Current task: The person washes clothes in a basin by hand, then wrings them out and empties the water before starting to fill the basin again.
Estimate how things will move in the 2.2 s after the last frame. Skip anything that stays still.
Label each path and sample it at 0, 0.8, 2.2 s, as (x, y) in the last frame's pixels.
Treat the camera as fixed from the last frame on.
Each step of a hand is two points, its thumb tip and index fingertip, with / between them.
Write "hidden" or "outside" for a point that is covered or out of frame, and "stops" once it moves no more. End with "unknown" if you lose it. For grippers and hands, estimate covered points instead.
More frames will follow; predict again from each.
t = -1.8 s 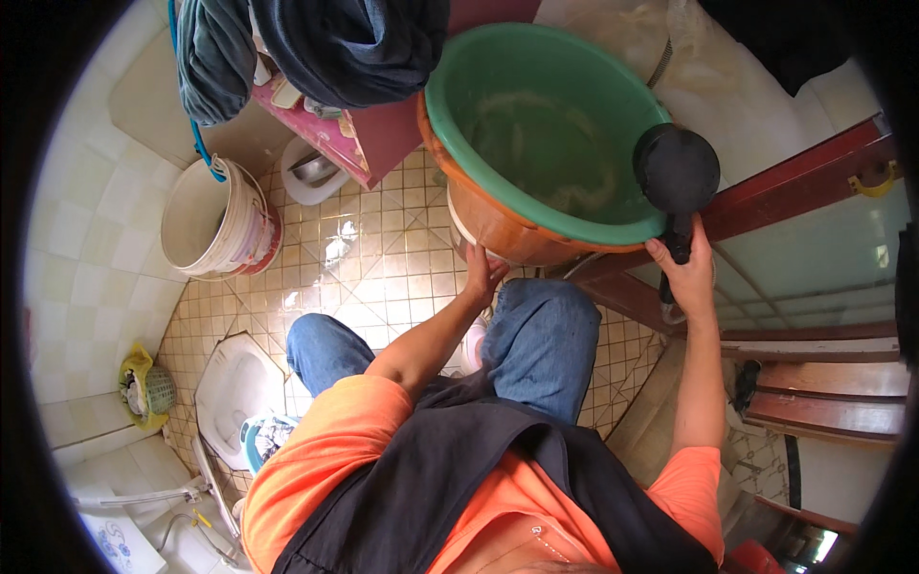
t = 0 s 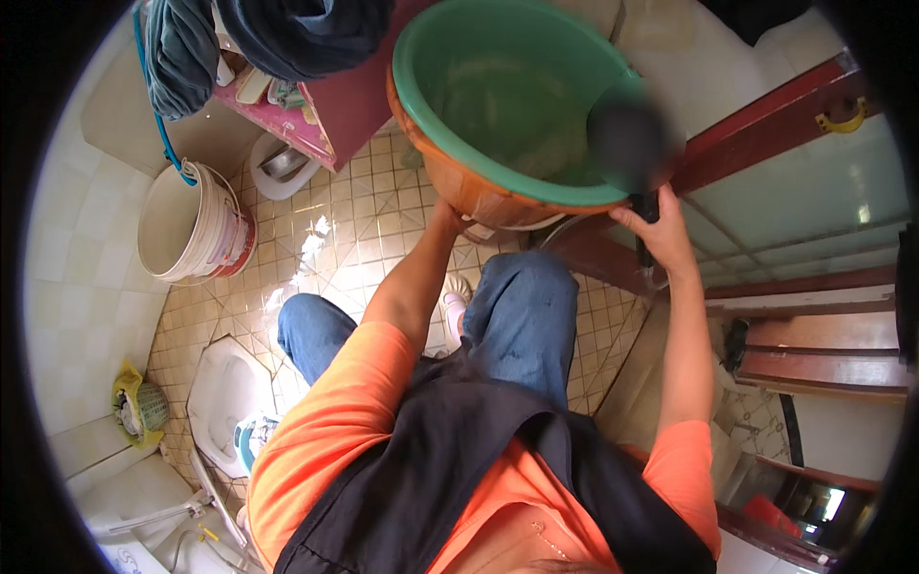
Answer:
green plastic basin: (517, 100) (520, 125) (516, 130)
orange plastic basin: (481, 198) (463, 215) (448, 218)
black water ladle: (632, 148) (645, 173) (643, 194)
left hand: (452, 178)/(466, 182) (379, 197)/(411, 205) (388, 178)/(403, 191)
right hand: (615, 212)/(635, 165) (617, 234)/(634, 197) (621, 260)/(635, 229)

